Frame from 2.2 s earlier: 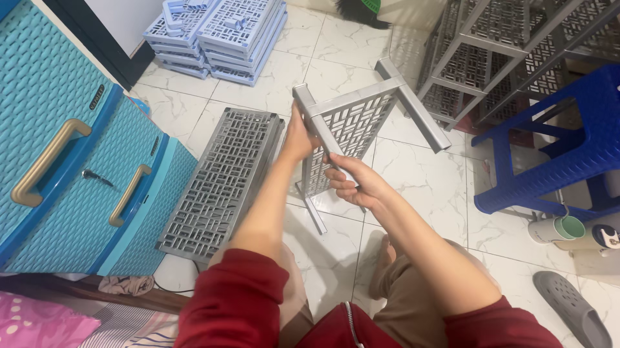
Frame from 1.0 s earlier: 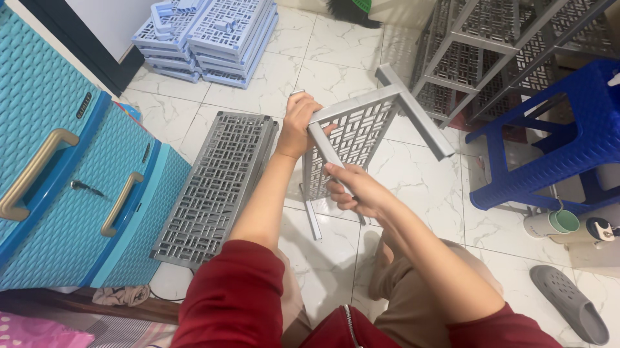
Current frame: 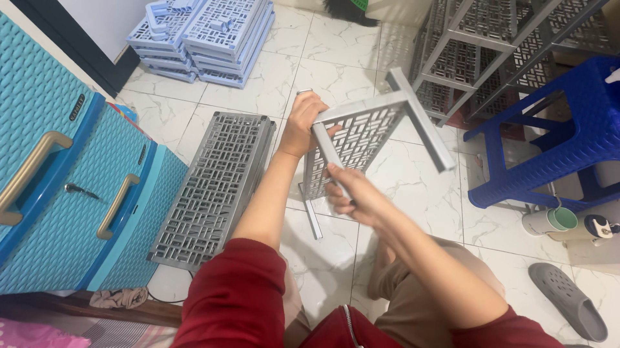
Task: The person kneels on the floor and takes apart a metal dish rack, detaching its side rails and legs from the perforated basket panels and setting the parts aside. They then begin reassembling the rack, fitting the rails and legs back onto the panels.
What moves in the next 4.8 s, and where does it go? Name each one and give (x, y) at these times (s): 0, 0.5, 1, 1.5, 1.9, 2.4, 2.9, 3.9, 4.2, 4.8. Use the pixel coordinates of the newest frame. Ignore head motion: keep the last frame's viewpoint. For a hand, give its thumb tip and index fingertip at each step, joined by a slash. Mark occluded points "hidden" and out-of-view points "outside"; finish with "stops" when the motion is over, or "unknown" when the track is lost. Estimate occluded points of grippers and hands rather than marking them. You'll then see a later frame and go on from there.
grey perforated rack panel: (354, 138) (359, 141) (322, 128) (335, 135) (336, 133) (336, 133) (336, 133) (334, 142) (335, 141) (339, 137)
long grey rack leg: (332, 160) (328, 161) (329, 192) (333, 162) (260, 181) (209, 226) hidden hidden hidden hidden
long grey rack leg: (429, 134) (433, 145) (387, 81) (404, 124) (403, 121) (403, 121) (403, 121) (382, 139) (390, 138) (384, 141)
long grey rack leg: hidden hidden (363, 197) (352, 197) (343, 196) (343, 196) (343, 196) (348, 200) stops
long grey rack leg: (313, 219) (315, 219) (308, 213) (300, 208) (298, 208) (295, 207) (295, 207) (296, 205) stops
left hand: (339, 127)/(326, 113) (343, 126)/(331, 111) (298, 100)/(281, 86) (316, 112)/(309, 88) (227, 122)/(220, 111) (197, 226)/(186, 214) (255, 136)/(258, 117) (366, 119)/(392, 81) (367, 120)/(390, 82) (368, 120)/(397, 86)
right hand: (332, 164)/(326, 177) (328, 167)/(322, 178) (329, 220)/(325, 217) (328, 176)/(327, 184) (269, 203)/(277, 186) (216, 235)/(213, 215) (326, 155)/(323, 135) (368, 137)/(369, 138) (374, 140)/(376, 138) (367, 142)/(369, 141)

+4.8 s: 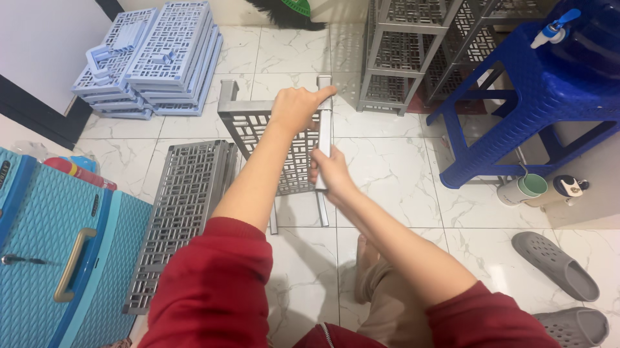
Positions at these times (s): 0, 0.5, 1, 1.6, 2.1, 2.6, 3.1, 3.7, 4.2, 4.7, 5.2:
grey perforated rack panel: (289, 150) (260, 151) (264, 141) (264, 141) (264, 141) (267, 153) (267, 133) (307, 141) (310, 164) (307, 133) (305, 149)
long grey rack leg: (324, 148) (333, 152) (222, 187) (183, 254) (157, 260) stops
long grey rack leg: (322, 208) (307, 205) (308, 212) (308, 212) (308, 212) (308, 207) (318, 175) (446, 103) (383, 123) (295, 160) (295, 173)
long grey rack leg: (273, 217) (259, 220) (257, 220) (257, 220) (257, 220) (262, 228) (326, 185) (409, 129) (406, 133) (391, 110) (384, 127)
left hand: (314, 128)/(332, 90) (286, 125)/(293, 83) (214, 158)/(205, 142) (175, 249)/(166, 244) (157, 167)/(144, 149) (289, 119)/(272, 90) (244, 130)/(229, 119) (268, 158)/(249, 134) (314, 145)/(302, 133) (279, 155)/(270, 142) (260, 126)/(260, 126)
right hand: (312, 151)/(314, 150) (322, 167)/(323, 163) (231, 199)/(239, 184) (206, 256)/(200, 243) (224, 198)/(224, 192) (307, 133)/(325, 107) (325, 126)/(344, 91) (294, 134)/(305, 131) (261, 215)/(257, 200) (308, 140)/(284, 162) (266, 180)/(264, 176)

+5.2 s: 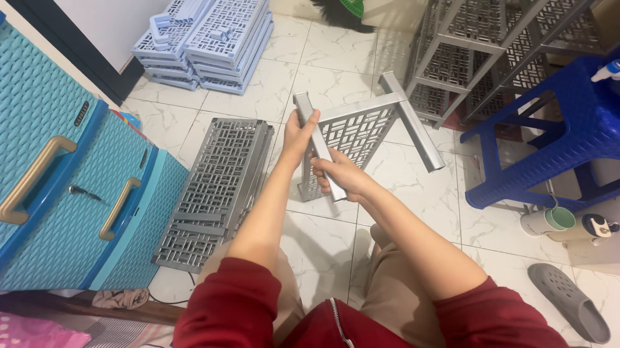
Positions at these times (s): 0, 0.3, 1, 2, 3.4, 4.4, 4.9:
grey perforated rack panel: (351, 140) (349, 137) (349, 137) (345, 131) (329, 129) (343, 144) (312, 145)
long grey rack leg: (326, 164) (328, 162) (330, 163) (324, 158) (343, 169) (303, 168) (253, 186)
long grey rack leg: (421, 135) (422, 132) (418, 127) (407, 121) (396, 101) (406, 166) (389, 119)
left hand: (315, 111)/(311, 112) (312, 103)/(314, 109) (351, 120)/(329, 110) (345, 112)/(327, 112) (336, 92)/(319, 100) (305, 149)/(300, 121) (279, 154)/(266, 124)
right hand: (314, 161)/(311, 158) (313, 163)/(313, 161) (318, 163)/(318, 162) (322, 163)/(321, 160) (341, 179)/(339, 177) (312, 181)/(317, 166) (224, 217)/(225, 201)

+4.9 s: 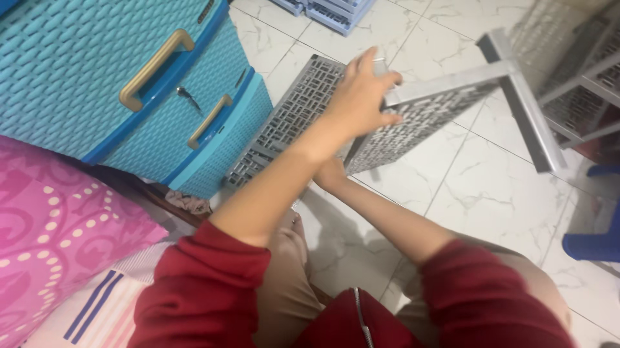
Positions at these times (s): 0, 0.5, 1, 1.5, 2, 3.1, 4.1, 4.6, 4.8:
grey perforated rack panel: (421, 121) (426, 128) (411, 137) (398, 133) (403, 127) (500, 135) (410, 128) (426, 161) (424, 172)
long grey rack leg: (337, 144) (283, 145) (289, 147) stops
long grey rack leg: (533, 121) (512, 139) (508, 169) (507, 164) (513, 162) (449, 153) (446, 168) (374, 141) (352, 141)
short grey rack foot: hidden hidden hidden hidden hidden hidden hidden (504, 107) (497, 150)
left hand: (397, 123)/(398, 83) (395, 122)/(410, 84) (429, 122)/(438, 99) (466, 117)/(466, 91) (470, 117)/(523, 80) (441, 93)/(417, 90) (351, 105)/(335, 118) (363, 171)/(333, 159) (331, 148)/(343, 145)
right hand: (299, 164)/(304, 149) (289, 165)/(290, 154) (496, 158)/(508, 149) (473, 142)/(467, 150) (475, 139)/(465, 150) (419, 168)/(438, 165) (418, 183)/(419, 173) (369, 161)/(374, 146) (355, 163)/(357, 143)

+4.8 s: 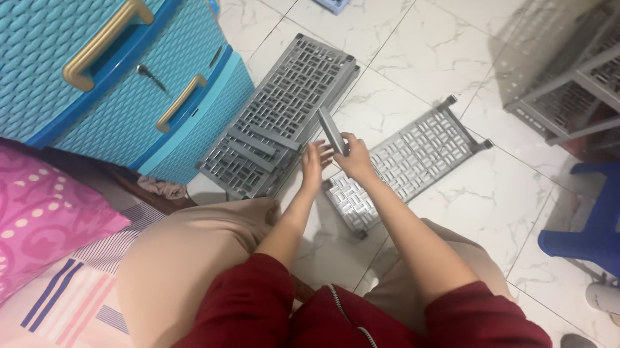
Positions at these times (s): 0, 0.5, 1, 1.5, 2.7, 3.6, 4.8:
grey perforated rack panel: (407, 166) (407, 166) (407, 166) (407, 166) (408, 171) (399, 177) (411, 153)
long grey rack leg: (332, 131) (305, 120) (286, 129) stops
short grey rack foot: (483, 146) (483, 146) (483, 146) (483, 146) (458, 151) (425, 197) (423, 194)
left hand: (312, 137)/(326, 133) (303, 130)/(280, 108) (301, 137)/(290, 125) (339, 179)/(347, 166) (434, 201)/(481, 152) (410, 216)/(417, 189) (396, 202)/(408, 178)
right hand: (337, 154)/(340, 133) (319, 143)/(315, 114) (297, 139)/(290, 124) (350, 187)/(354, 179) (483, 174)/(469, 162) (436, 222)/(449, 205) (425, 214)/(446, 204)

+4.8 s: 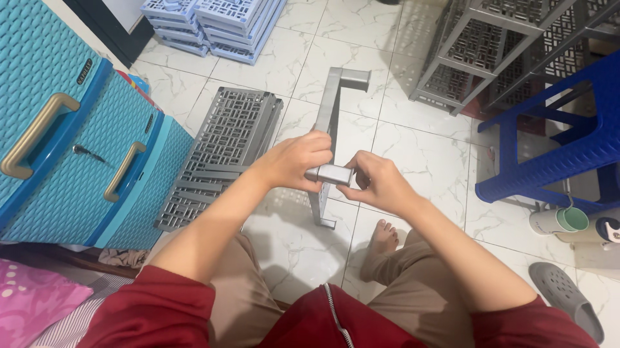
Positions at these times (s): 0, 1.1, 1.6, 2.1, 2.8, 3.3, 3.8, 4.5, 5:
grey perforated rack panel: (326, 150) (302, 152) (316, 172) (346, 191) (349, 173) (333, 154) (312, 158) (331, 148) (336, 151)
short grey rack foot: (336, 175) (368, 153) (316, 129) (254, 150) (232, 153) stops
left hand: (318, 188)/(316, 165) (292, 170)/(280, 133) (271, 170)/(259, 157) (300, 221)/(288, 220) (305, 179)/(297, 176) (338, 121)/(330, 105) (355, 110)/(358, 103) (389, 112)/(396, 104) (386, 111)/(394, 104)
right hand: (341, 189)/(353, 175) (374, 168)/(380, 154) (323, 141)/(328, 130) (264, 156)/(264, 144) (294, 156)/(300, 134) (361, 118)/(379, 111) (371, 134)/(387, 135) (406, 137)/(421, 143) (404, 137)/(419, 144)

